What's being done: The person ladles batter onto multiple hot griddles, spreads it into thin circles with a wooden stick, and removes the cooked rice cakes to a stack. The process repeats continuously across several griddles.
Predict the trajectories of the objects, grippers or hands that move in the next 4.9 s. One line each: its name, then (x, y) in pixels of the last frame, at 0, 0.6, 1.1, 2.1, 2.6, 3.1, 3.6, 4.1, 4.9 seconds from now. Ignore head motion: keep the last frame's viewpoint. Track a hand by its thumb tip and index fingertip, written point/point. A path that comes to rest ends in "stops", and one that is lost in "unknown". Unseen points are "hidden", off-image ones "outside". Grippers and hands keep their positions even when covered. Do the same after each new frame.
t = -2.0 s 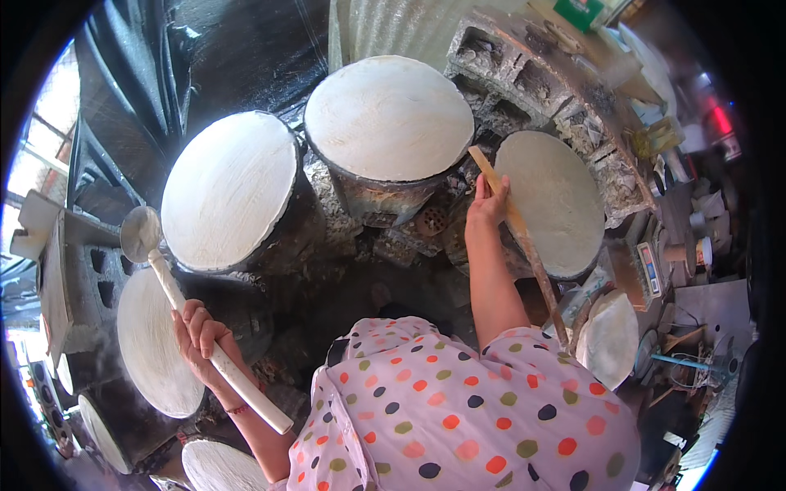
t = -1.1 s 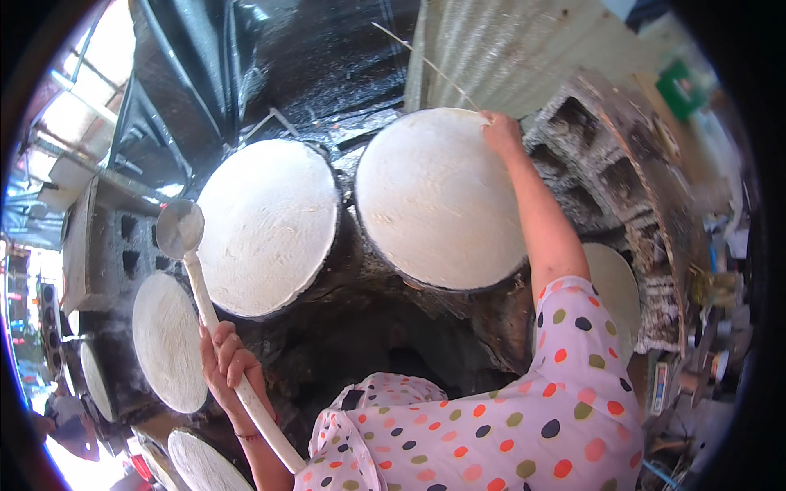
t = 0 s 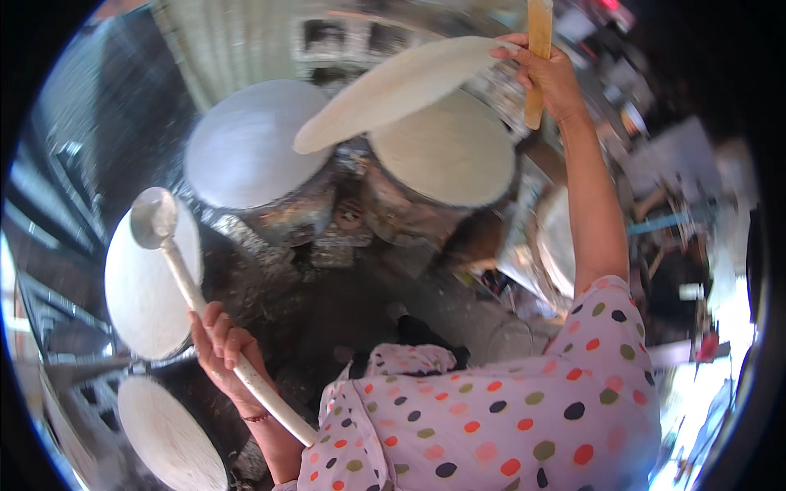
metal ladle with white handle: (206, 319) (452, 223) (514, 269) outside (492, 471) (476, 468) outside outside outside
flat wooden spreading stick: (539, 34) (657, 299) (638, 312) outside (438, 489) (444, 490) outside outside outside
thin round rice cake: (399, 88) (627, 243) (615, 246) hidden hidden hidden hidden hidden hidden
left hand: (189, 319)/(199, 318) (433, 195)/(447, 230) (503, 235)/(515, 275) outside (489, 480)/(486, 480) (478, 475)/(471, 475) outside outside outside
right hand: (510, 50)/(503, 41) (630, 305)/(634, 293) (621, 310)/(621, 304) outside (426, 481)/(427, 478) (432, 488)/(434, 481) outside outside outside

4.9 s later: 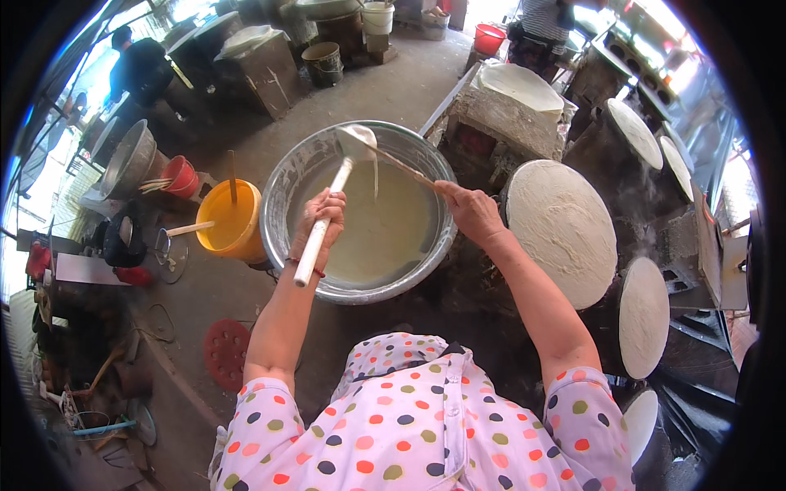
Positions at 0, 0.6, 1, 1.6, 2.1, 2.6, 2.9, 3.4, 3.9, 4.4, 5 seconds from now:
metal ladle with white handle: (329, 204) (315, 188) (276, 143) (410, 217) (606, 396) outside outside outside outside outside outside
flat wooden spreading stick: (411, 172) (419, 154) (406, 85) (502, 225) (563, 434) outside outside outside outside outside outside
left hand: (326, 187)/(332, 191) (306, 168)/(316, 177) (269, 122)/(274, 107) (404, 195)/(406, 211) (620, 390)/(618, 395) outside outside outside outside outside outside
right hand: (447, 195)/(440, 184) (461, 202)/(459, 179) (460, 158)/(463, 132) (514, 272)/(520, 254) (505, 464)/(523, 468) outside outside outside outside outside outside

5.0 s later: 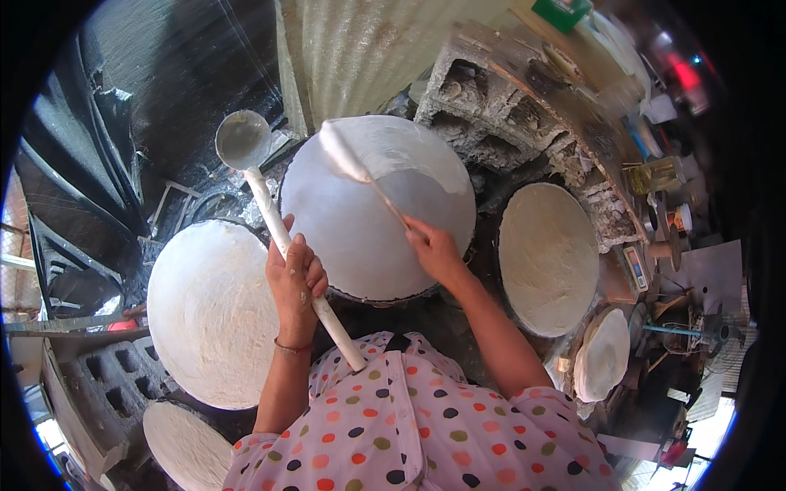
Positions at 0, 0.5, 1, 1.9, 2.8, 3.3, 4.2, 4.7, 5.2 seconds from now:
metal ladle with white handle: (285, 243) (274, 267) (290, 315) (315, 360) (335, 369) (291, 398) (272, 458) (290, 451) (308, 440)
flat wooden spreading stick: (393, 209) (378, 207) (371, 207) (389, 212) (446, 201) (403, 265) (393, 309) (423, 299) (444, 295)
left hand: (299, 238)/(293, 220) (284, 258)/(286, 245) (298, 303)/(295, 289) (324, 346)/(311, 331) (342, 359)/(330, 343) (306, 395)/(299, 376) (281, 458)/(277, 439) (298, 451)/(293, 430) (318, 438)/(313, 416)
right hand: (409, 235)/(407, 219) (414, 236)/(408, 222) (428, 221)/(417, 208) (451, 199)/(432, 189) (465, 226)/(454, 215) (419, 307)/(415, 288) (387, 321)/(379, 321) (428, 316)/(419, 321) (452, 315)/(451, 314)

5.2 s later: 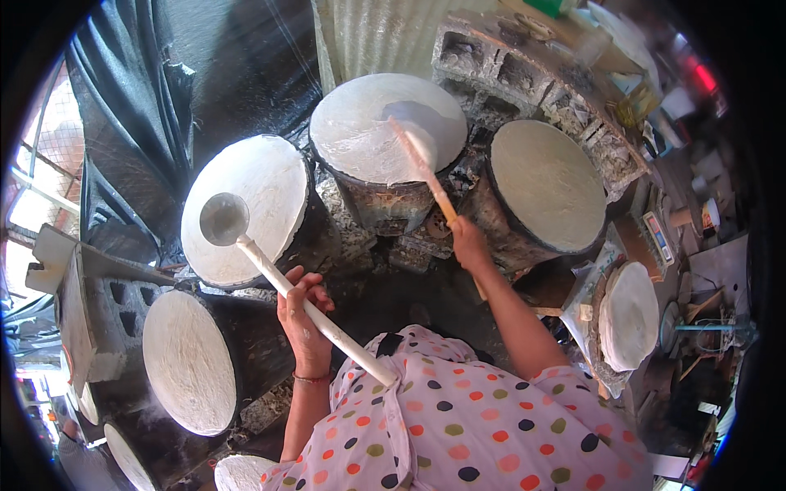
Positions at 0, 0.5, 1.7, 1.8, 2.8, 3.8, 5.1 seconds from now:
metal ladle with white handle: (289, 291) (302, 274) (319, 243) (318, 244) (378, 172) (385, 248) (227, 415)
flat wooden spreading stick: (443, 203) (459, 188) (463, 168) (461, 168) (455, 183) (418, 189) (321, 192)
left hand: (298, 284)/(300, 269) (316, 265)/(315, 252) (330, 242)/(328, 230) (331, 242)/(329, 230) (384, 159)/(361, 148) (365, 220)/(374, 223) (216, 424)/(230, 426)
right hand: (452, 221)/(453, 226) (469, 209)/(467, 216) (446, 173)/(446, 161) (450, 176)/(450, 165) (457, 203)/(452, 192) (440, 204)/(435, 190) (289, 220)/(282, 206)

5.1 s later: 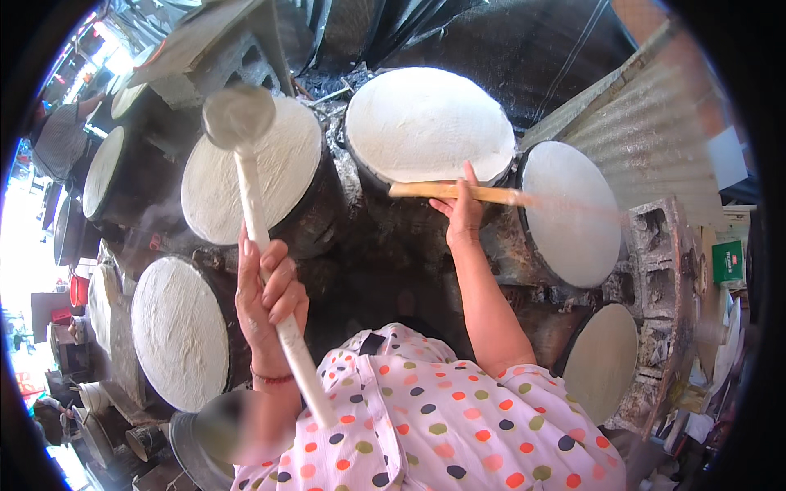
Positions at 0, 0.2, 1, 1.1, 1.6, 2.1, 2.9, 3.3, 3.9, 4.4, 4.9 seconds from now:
metal ladle with white handle: (263, 255) (287, 267) (289, 245) (305, 245) (461, 298) (533, 365) (530, 335) (472, 153) (424, 106) (404, 104) (395, 114)
flat wooden spreading stick: (501, 196) (485, 159) (617, 393) (622, 415) (630, 489) outside outside (521, 229) (490, 203) (455, 152) (451, 142)
thin round rice cake: (429, 128) (432, 124) (523, 60) (556, 109) (595, 428) outside outside outside outside outside hidden
left hand: (241, 250)/(254, 267) (266, 246)/(274, 262) (280, 226)/(295, 216) (302, 224)/(320, 205) (472, 281)/(463, 297) (545, 350)/(534, 367) (546, 306)/(547, 319) (494, 151)/(488, 125) (426, 111)/(439, 90) (414, 106)/(406, 84) (404, 111)/(393, 95)
right hand: (462, 183)/(464, 167) (443, 172)/(439, 158) (601, 87)/(604, 98) (650, 137)/(649, 147) (612, 481)/(608, 481) outside outside (512, 267)/(520, 254) (479, 220)/(485, 212) (451, 163)/(454, 153) (454, 156)/(456, 148)

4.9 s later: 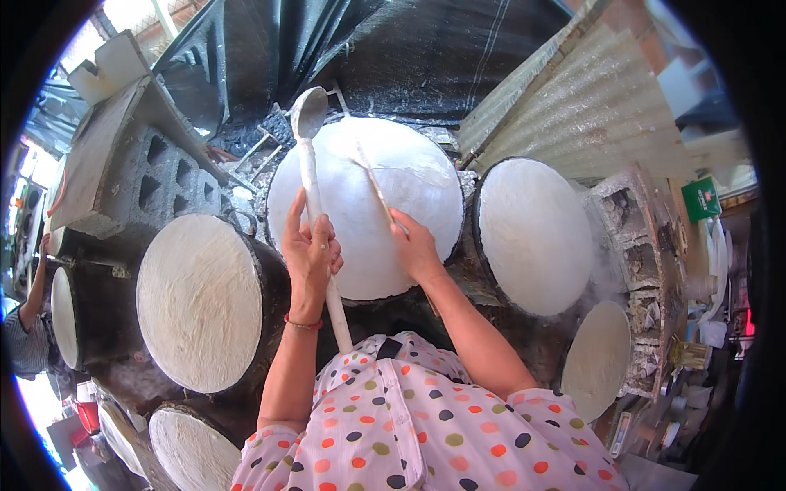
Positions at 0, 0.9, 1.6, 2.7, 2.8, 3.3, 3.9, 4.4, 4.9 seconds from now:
metal ladle with white handle: (316, 221) (274, 258) (273, 284) (316, 337) (321, 337) (327, 344) (255, 420) (253, 439) (259, 440)
flat wooden spreading stick: (388, 211) (395, 181) (379, 165) (384, 243) (381, 210) (392, 212) (287, 271) (377, 318) (401, 316)
left hand: (325, 217)/(306, 193) (286, 249)/(277, 235) (286, 278)/(281, 262) (332, 327)/(314, 314) (335, 326)/(316, 313) (340, 334)/(322, 317) (270, 419)/(256, 396) (264, 443)/(254, 417) (271, 444)/(260, 417)
right hand: (396, 229)/(395, 214) (416, 201)/(409, 195) (412, 200)/(401, 188) (440, 233)/(421, 226) (420, 217)/(404, 211) (440, 236)/(426, 226) (292, 286)/(292, 275) (375, 332)/(363, 332) (408, 332)/(400, 338)

